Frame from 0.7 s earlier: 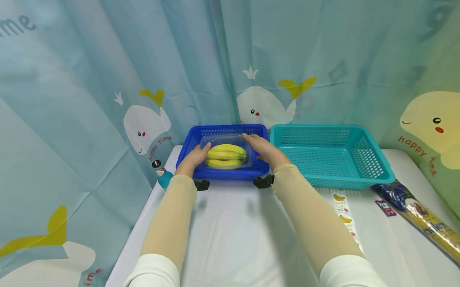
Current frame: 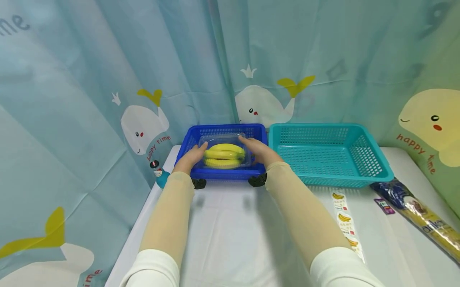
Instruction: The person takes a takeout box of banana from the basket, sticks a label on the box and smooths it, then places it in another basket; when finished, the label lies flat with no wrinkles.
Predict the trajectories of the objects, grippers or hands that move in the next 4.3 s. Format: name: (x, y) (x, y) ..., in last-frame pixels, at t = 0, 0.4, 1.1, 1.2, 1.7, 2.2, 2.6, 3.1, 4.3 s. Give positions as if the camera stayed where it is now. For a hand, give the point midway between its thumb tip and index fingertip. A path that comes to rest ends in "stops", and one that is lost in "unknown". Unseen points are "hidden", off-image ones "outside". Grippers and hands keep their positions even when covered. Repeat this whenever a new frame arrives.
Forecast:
clear plastic takeout box of bananas: (224, 152) (224, 151) (223, 149) (224, 148) (227, 142) (235, 144) (244, 154) (253, 168) (266, 207)
right hand: (252, 138) (252, 140) (252, 139) (252, 137) (259, 131) (272, 133) (285, 142) (298, 153) (307, 186)

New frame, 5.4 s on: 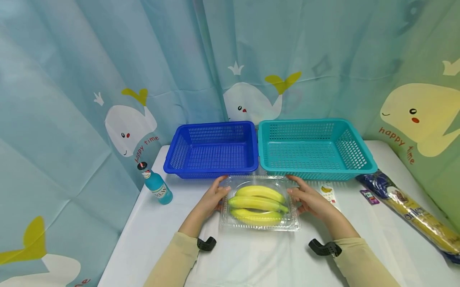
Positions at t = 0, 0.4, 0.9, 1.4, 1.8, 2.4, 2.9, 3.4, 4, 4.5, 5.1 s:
left hand: (238, 182) (238, 182) (237, 183) (236, 182) (236, 183) (235, 182) (242, 182) (297, 201) (353, 237) (354, 239) (349, 243)
right hand: (296, 182) (298, 182) (325, 186) (341, 190) stops

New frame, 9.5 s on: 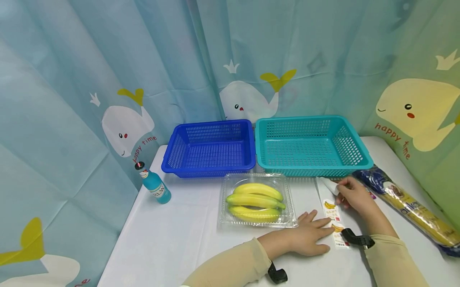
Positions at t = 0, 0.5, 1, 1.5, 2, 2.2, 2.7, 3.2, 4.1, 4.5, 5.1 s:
white banana sticker label: (329, 186) (336, 183) (337, 189) (338, 188) (338, 190) (338, 189) (339, 188) (336, 186) (338, 186) (335, 186) (324, 180)
right hand: (346, 187) (352, 185) (355, 188) (355, 191) (356, 193) (356, 193) (355, 190) (350, 186) (345, 188) (343, 186) (332, 179)

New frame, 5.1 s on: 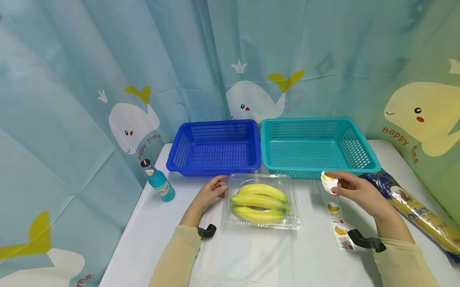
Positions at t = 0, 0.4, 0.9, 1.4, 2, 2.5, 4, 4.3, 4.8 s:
white banana sticker label: (330, 183) (307, 173) (279, 175) (261, 184) (255, 189) stops
right hand: (338, 182) (314, 171) (286, 174) (269, 183) (262, 189) (261, 190) (258, 192) (262, 190) (266, 190)

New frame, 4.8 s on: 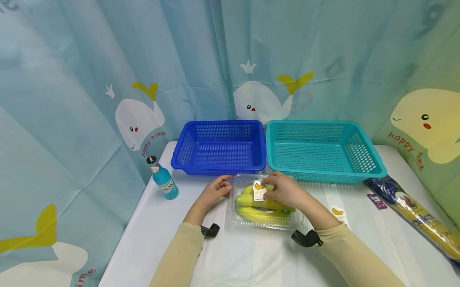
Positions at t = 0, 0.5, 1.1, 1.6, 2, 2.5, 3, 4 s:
right hand: (271, 191) (272, 191) (273, 193) (272, 193) (274, 192) (281, 189) (297, 183) (310, 166)

